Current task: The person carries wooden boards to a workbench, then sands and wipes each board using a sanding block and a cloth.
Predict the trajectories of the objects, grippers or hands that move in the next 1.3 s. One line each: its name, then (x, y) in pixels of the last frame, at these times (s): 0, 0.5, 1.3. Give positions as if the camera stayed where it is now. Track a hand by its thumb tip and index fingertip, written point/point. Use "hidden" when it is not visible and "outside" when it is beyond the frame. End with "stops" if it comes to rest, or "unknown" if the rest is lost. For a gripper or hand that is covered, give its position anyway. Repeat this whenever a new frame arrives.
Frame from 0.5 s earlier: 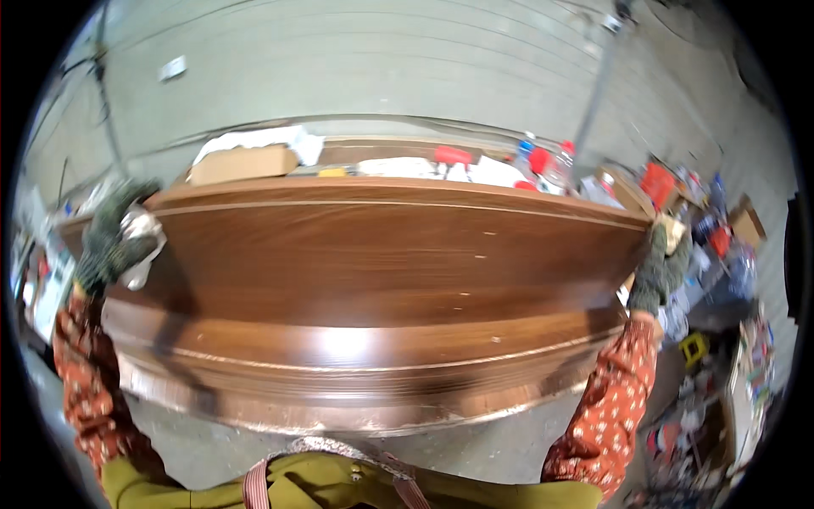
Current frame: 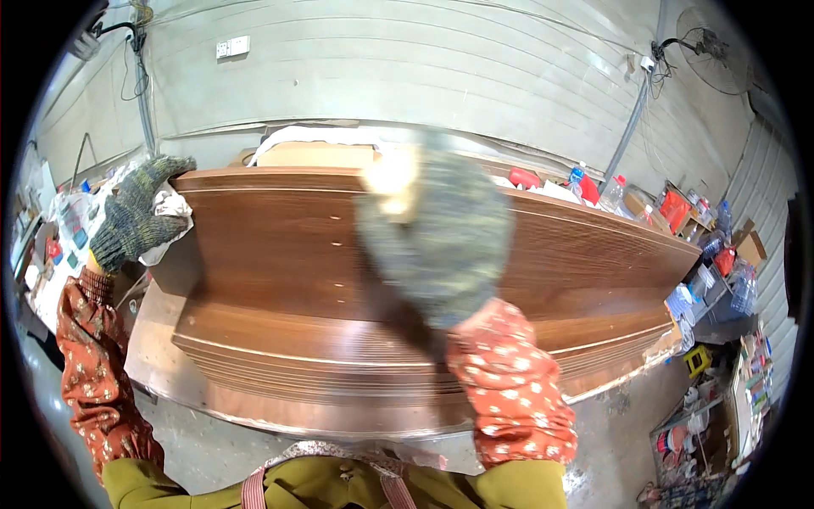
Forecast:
brown wooden board with molding: (382, 280) (223, 292) (226, 309)
white cloth: (170, 219) (148, 221) (173, 251)
pale yellow sanding block: (393, 178) (321, 193) (134, 155)
left hand: (172, 225)/(178, 168) (155, 232)/(152, 185) (178, 251)/(163, 209)
right hand: (371, 200)/(416, 139) (315, 212)/(329, 147) (155, 169)/(128, 146)

